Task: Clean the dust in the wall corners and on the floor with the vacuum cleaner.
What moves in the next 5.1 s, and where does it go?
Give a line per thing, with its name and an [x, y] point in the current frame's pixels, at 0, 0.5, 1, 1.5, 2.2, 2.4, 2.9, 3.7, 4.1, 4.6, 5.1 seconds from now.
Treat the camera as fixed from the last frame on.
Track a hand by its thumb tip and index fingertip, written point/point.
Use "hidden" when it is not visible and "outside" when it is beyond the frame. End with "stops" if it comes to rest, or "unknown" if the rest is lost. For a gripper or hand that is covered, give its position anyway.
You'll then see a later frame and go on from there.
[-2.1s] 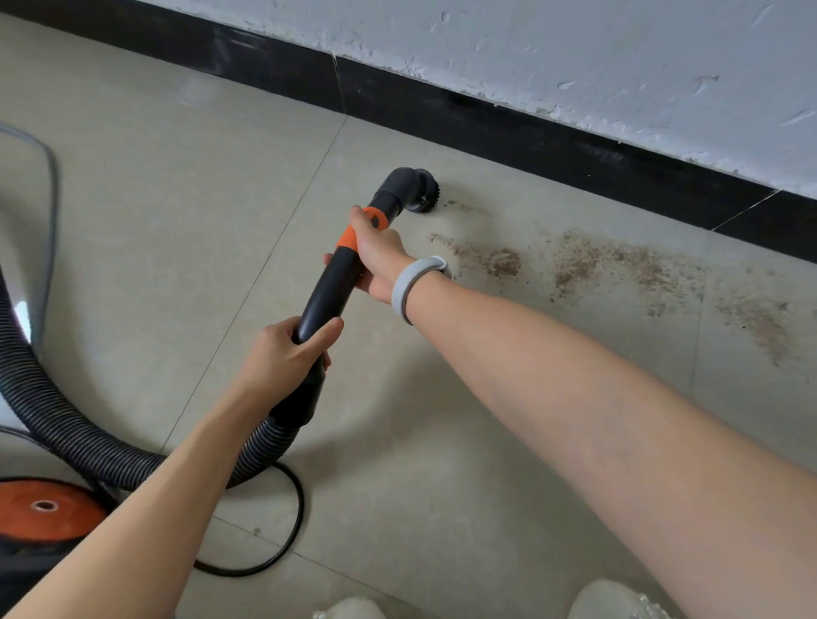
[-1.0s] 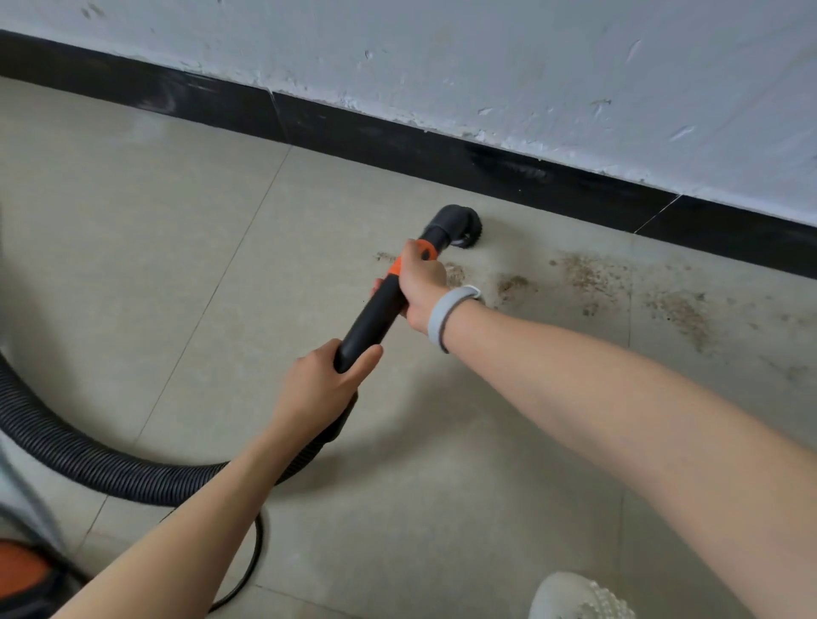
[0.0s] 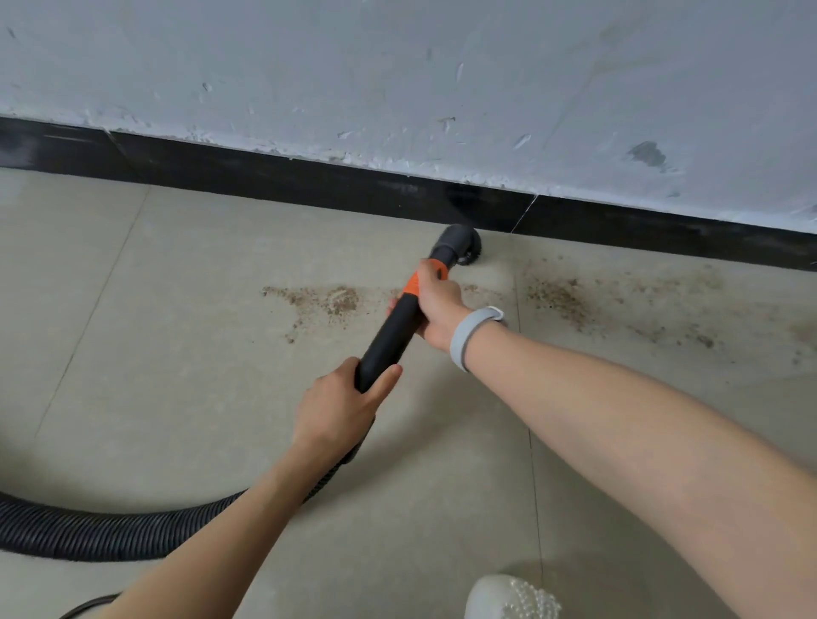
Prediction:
black vacuum wand with orange collar, brush nozzle and hose: [416, 283] [478, 280] [364, 304] [121, 373] [264, 367] [302, 359] [430, 333] [428, 325] [468, 330] [463, 267] [397, 280]
left hand: [392, 362]/[367, 385] [449, 344]/[419, 360] [343, 374]/[321, 392] [111, 464]/[107, 504] [241, 443]/[221, 476] [279, 429]/[257, 457] [407, 387]/[379, 412] [404, 379]/[375, 403] [447, 390]/[408, 410] [443, 312]/[405, 326] [382, 344]/[343, 356]
right hand: [415, 266]/[409, 285] [482, 263]/[473, 281] [369, 284]/[363, 301] [115, 350]/[134, 368] [264, 340]/[262, 367] [302, 334]/[299, 359] [432, 311]/[424, 332] [430, 304]/[419, 323] [469, 312]/[456, 333] [465, 244]/[449, 269] [397, 258]/[381, 287]

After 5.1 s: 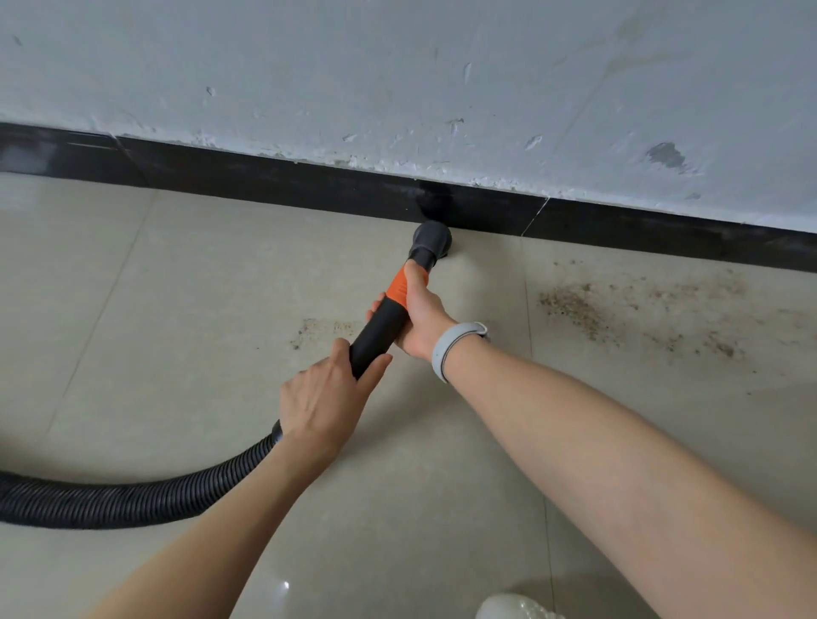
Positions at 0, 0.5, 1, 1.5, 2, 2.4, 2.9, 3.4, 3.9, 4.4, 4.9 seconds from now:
black vacuum wand with orange collar, brush nozzle and hose: [401, 287] [471, 280] [482, 323] [392, 371] [127, 418] [162, 447] [167, 424] [270, 448] [295, 427] [282, 416] [435, 408]
left hand: [384, 353]/[345, 365] [434, 327]/[394, 315] [451, 381]/[410, 371] [356, 441]/[313, 441] [98, 516]/[79, 557] [114, 545]/[86, 592] [138, 519]/[127, 565] [217, 537]/[187, 576] [251, 509]/[227, 548] [237, 496]/[211, 527] [390, 469]/[349, 478]
right hand: [401, 264]/[385, 293] [477, 253]/[457, 281] [487, 293]/[468, 322] [402, 335]/[384, 368] [126, 380]/[136, 406] [163, 403]/[167, 437] [181, 416]/[185, 410] [273, 407]/[281, 428] [304, 393]/[307, 412] [286, 382]/[296, 395] [446, 379]/[434, 401]

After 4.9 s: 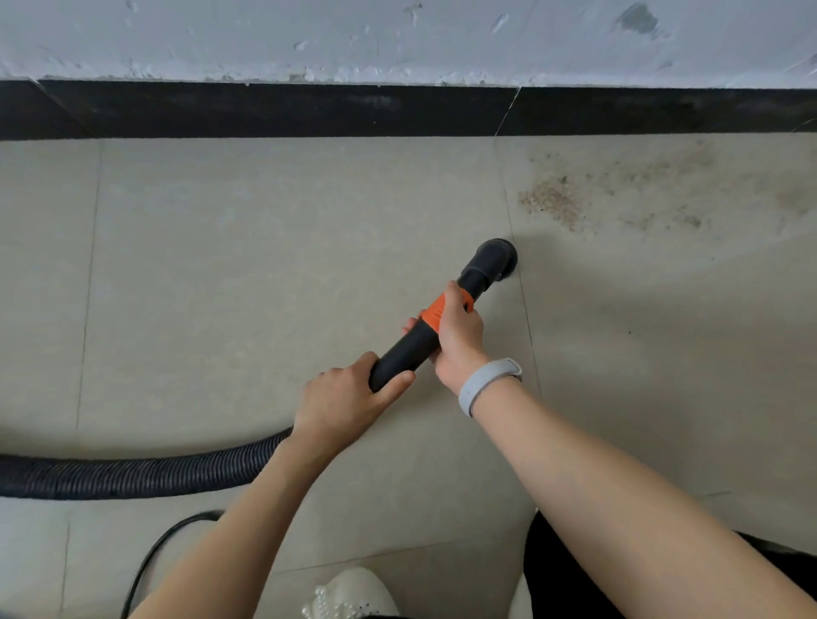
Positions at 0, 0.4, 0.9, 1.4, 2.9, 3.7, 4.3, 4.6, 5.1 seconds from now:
black vacuum wand with orange collar, brush nozzle and hose: [437, 313] [386, 309] [303, 374] [413, 355] [485, 275] [686, 109] [535, 156] [536, 174] [581, 182]
left hand: [406, 369]/[370, 383] [356, 372]/[326, 390] [263, 446]/[237, 464] [366, 408]/[333, 408] [448, 316]/[406, 323] [623, 166]/[538, 208] [538, 208]/[513, 257] [558, 220]/[534, 270] [597, 230]/[575, 273]
right hand: [442, 286]/[434, 307] [388, 282]/[387, 306] [310, 341]/[311, 353] [418, 322]/[409, 337] [490, 243]/[472, 267] [664, 74]/[634, 115] [519, 158]/[511, 172] [522, 180]/[518, 196] [562, 184]/[558, 197]

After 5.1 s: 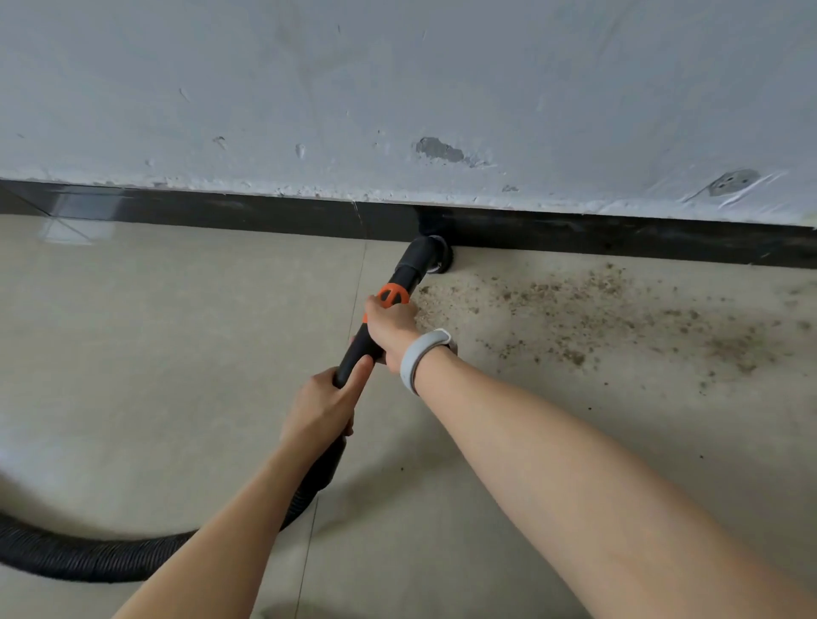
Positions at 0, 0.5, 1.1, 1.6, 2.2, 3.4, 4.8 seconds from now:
black vacuum wand with orange collar, brush nozzle and hose: [388, 301] [462, 303] [579, 297] [562, 291] [360, 311] [396, 324] [612, 318]
left hand: [369, 357]/[352, 399] [438, 351]/[414, 384] [553, 335]/[512, 357] [532, 324]/[485, 333] [337, 365]/[318, 401] [375, 375]/[355, 418] [591, 355]/[552, 389]
right hand: [369, 300]/[394, 310] [449, 299]/[464, 309] [566, 285]/[565, 301] [551, 275]/[540, 292] [341, 304]/[347, 319] [380, 316]/[382, 327] [596, 302]/[593, 319]

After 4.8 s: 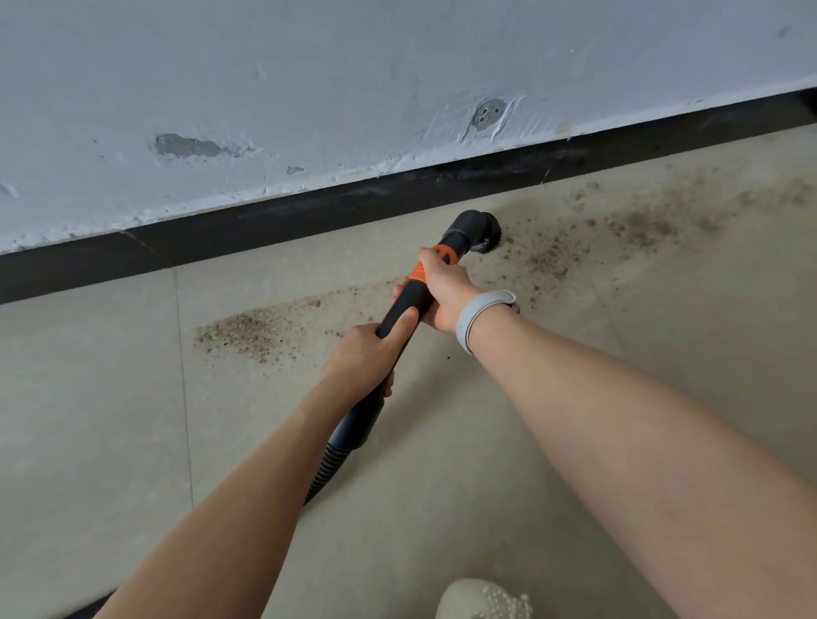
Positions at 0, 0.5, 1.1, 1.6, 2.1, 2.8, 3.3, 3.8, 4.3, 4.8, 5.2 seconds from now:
black vacuum wand with orange collar, brush nozzle and hose: [426, 268] [470, 233] [398, 253] [252, 306] [96, 422] [104, 471] [89, 442] [83, 587] [156, 496] [127, 417] [162, 458]
left hand: [413, 310]/[394, 355] [456, 269]/[425, 301] [376, 295]/[334, 313] [227, 365]/[198, 396] [75, 497]/[80, 552] [74, 560]/outside [74, 521]/[79, 582] outside [99, 576]/outside [97, 485]/[97, 544] [119, 527]/[97, 588]
right hand: [413, 257]/[416, 274] [461, 213]/[451, 236] [393, 228]/[377, 256] [237, 284]/[237, 312] [78, 407]/[85, 432] [91, 454]/[107, 469] [77, 422]/[78, 457] [57, 560]/[89, 575] [156, 445]/[177, 469] [108, 376]/[144, 394] [156, 411]/[184, 428]

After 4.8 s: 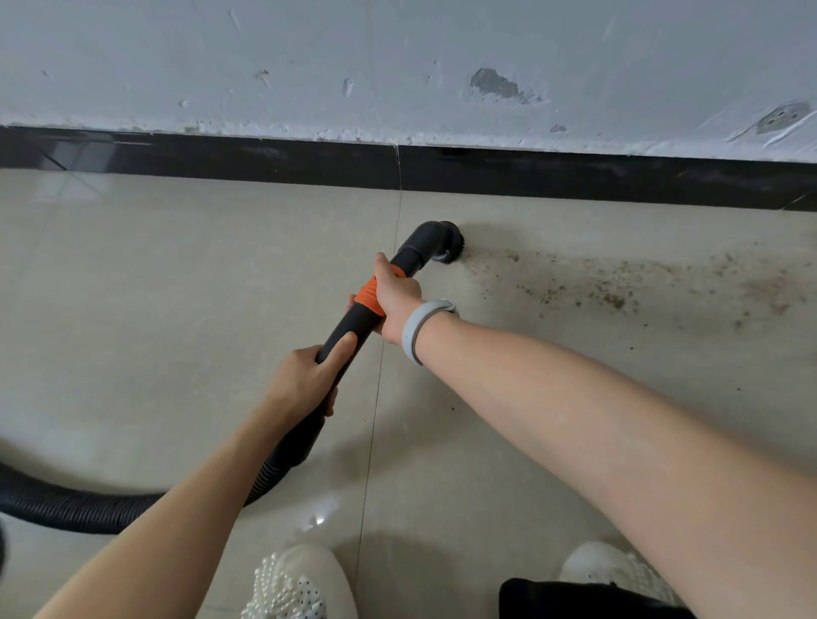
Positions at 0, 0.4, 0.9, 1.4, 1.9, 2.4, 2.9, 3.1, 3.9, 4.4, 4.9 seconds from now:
black vacuum wand with orange collar, brush nozzle and hose: [374, 294] [388, 336] [387, 324] [407, 313] [458, 373] [375, 386] [368, 392] [324, 405] [239, 487] [264, 495] [389, 359]
left hand: [350, 335]/[335, 379] [356, 373]/[330, 411] [355, 362]/[333, 400] [378, 348]/[347, 385] [415, 405]/[376, 427] [318, 425]/[286, 446] [390, 407]/[368, 369] [342, 413]/[331, 382] [265, 499]/[253, 458] [287, 498]/[275, 462] [405, 360]/[375, 355]
right hand: [371, 257]/[375, 283] [395, 297]/[395, 322] [391, 287]/[396, 312] [415, 277]/[415, 304] [465, 333]/[460, 355] [432, 344]/[466, 355] [422, 368]/[424, 336] [462, 352]/[460, 316] [484, 408]/[475, 366] [440, 420]/[420, 383] [421, 314]/[413, 330]

